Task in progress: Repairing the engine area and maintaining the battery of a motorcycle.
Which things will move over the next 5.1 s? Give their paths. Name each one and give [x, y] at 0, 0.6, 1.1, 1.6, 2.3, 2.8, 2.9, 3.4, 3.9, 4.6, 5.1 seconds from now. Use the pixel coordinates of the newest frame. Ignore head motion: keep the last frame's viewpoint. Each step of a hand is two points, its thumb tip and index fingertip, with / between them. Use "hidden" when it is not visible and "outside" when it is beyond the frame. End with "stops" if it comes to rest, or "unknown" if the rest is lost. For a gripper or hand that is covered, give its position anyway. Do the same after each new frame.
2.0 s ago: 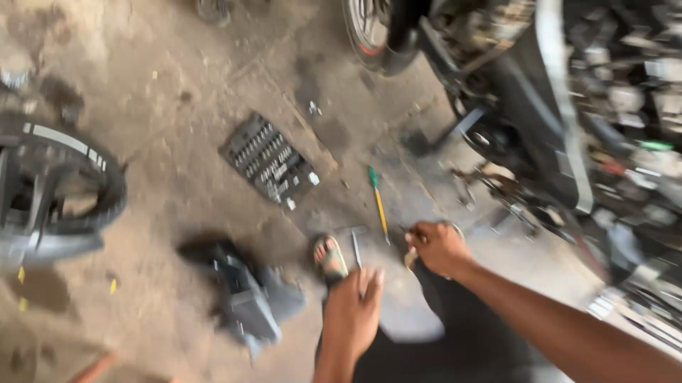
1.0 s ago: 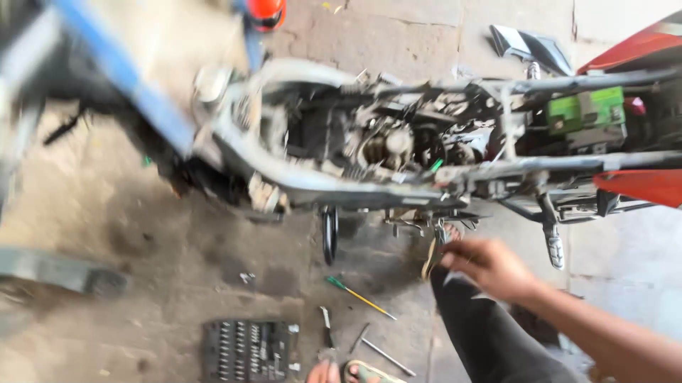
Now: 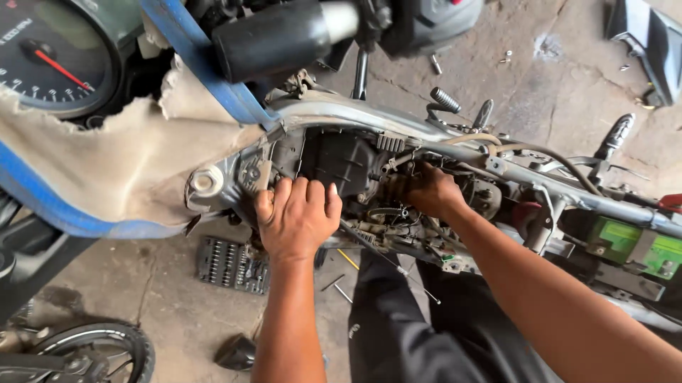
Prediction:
metal carburetor with round cap: [418, 186] [426, 187] [434, 194] [461, 198] [464, 195] [462, 194] [456, 193] [465, 191] [461, 200] [457, 189] [459, 185]
left hand: [330, 183]/[315, 200] [336, 182]/[317, 200] [339, 181]/[319, 202] [338, 181]/[318, 201] [434, 206]/[433, 198] [407, 204]/[409, 203] [415, 193]/[417, 193] [409, 196]/[413, 186] [410, 201]/[411, 194] [423, 204]/[434, 189] [424, 225]/[414, 201]
right hand: [400, 188]/[417, 161] [408, 194]/[423, 160] [420, 203]/[428, 163] [464, 227]/[464, 182] [466, 222]/[472, 194] [467, 217]/[476, 185] [467, 217]/[475, 186] [469, 215]/[480, 179] [468, 224]/[478, 187] [461, 218]/[468, 187] [460, 215]/[469, 184]

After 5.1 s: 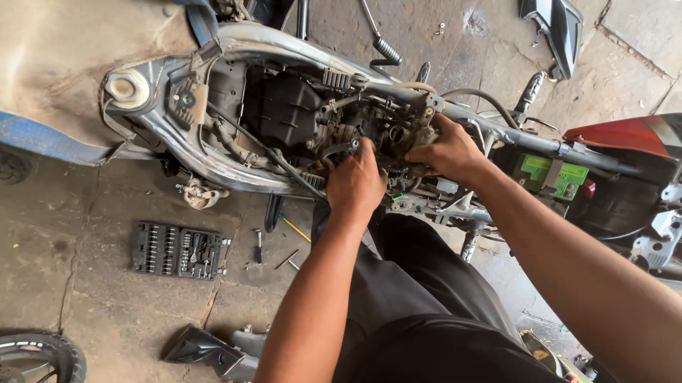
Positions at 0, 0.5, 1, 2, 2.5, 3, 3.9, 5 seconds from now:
metal carburetor with round cap: [410, 136] [414, 142] [422, 145] [421, 144] [418, 147] [422, 139] [426, 134] [417, 145]
black rubber hose with clamp: [339, 149] [365, 156] [389, 163] [385, 163] [374, 169] [337, 158] [337, 158] hidden
left hand: [378, 173]/[366, 150] [373, 156]/[388, 141] [388, 170]/[382, 175] [384, 172]/[381, 174] [373, 166]/[375, 166] [384, 175]/[393, 166] [390, 180]/[383, 176] [412, 131]/[388, 146]
right hand: [410, 156]/[417, 126] [418, 163]/[418, 130] [426, 164]/[419, 131] [427, 162]/[419, 135] [425, 162]/[428, 133] [423, 158]/[423, 134] [406, 180]/[405, 171] [409, 189]/[408, 179]

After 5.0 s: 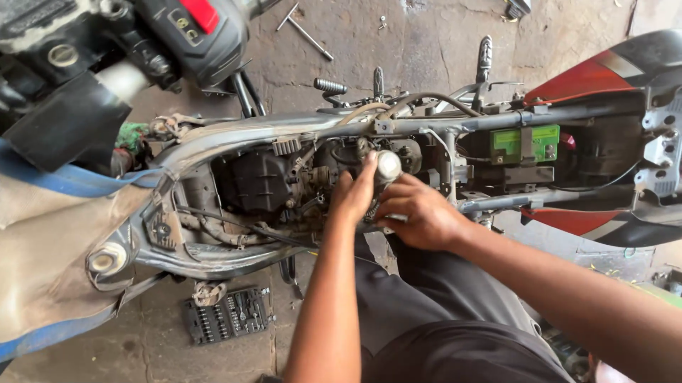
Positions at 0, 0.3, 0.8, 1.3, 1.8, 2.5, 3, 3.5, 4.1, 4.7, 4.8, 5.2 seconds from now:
metal carburetor with round cap: [382, 173] [381, 171] [382, 179] [398, 170] [397, 171] [392, 173] [393, 175] [387, 175] [389, 173] [368, 176] [366, 185] [396, 184]
left hand: [373, 160]/[359, 174] [393, 163]/[376, 174] [382, 179]/[357, 178] [354, 157]/[350, 148] [368, 161]/[364, 157] [363, 166]/[356, 165] [360, 173]/[358, 175] [356, 177]/[356, 187] [353, 177]/[354, 187] unknown
right hand: [384, 223]/[379, 214] [384, 238]/[380, 231] [389, 197]/[399, 147] [406, 183]/[399, 146] [406, 184]/[401, 151] [402, 187]/[395, 155] [400, 189]/[392, 157] [399, 190]/[389, 159] [398, 188]/[390, 159] [373, 199]/[368, 168] [371, 207]/[369, 177] [398, 198]/[403, 170]

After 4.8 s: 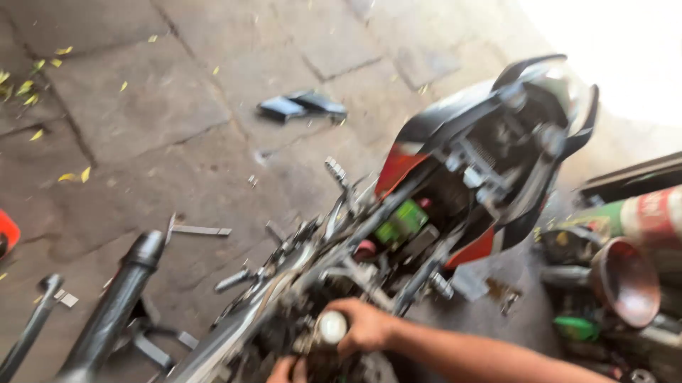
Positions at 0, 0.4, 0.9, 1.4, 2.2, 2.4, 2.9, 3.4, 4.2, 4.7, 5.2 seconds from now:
metal carburetor with round cap: [324, 334] [348, 307] [344, 335] [329, 348] [335, 344] [339, 346] [339, 348] [340, 349] [338, 351] [337, 353] [339, 357]
left hand: [303, 362]/[300, 356] [295, 356]/[304, 365] [301, 333]/[306, 339] [318, 288]/[321, 301] [317, 289]/[314, 296] [320, 291]/[313, 292] [319, 285]/[314, 294] [320, 287]/[314, 300] [323, 291]/[316, 289] [321, 292]/[317, 293] [322, 301]/[322, 298]
right hand: [340, 351]/[322, 322] [357, 318]/[346, 288] [357, 361]/[345, 316] [340, 377]/[332, 332] [324, 279]/[320, 279] [322, 281]/[320, 282] [322, 283]/[319, 283] [324, 286]/[323, 279] [323, 291]/[323, 289] [322, 289]/[325, 278] [332, 279]/[333, 270]

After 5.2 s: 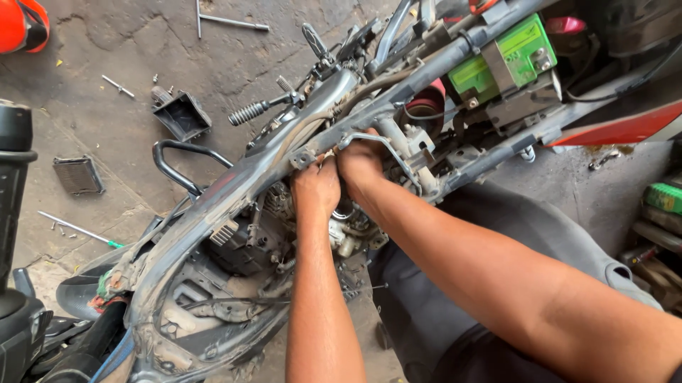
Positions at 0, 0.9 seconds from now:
right hand: [347, 140]/[351, 127] [348, 156]/[339, 151]

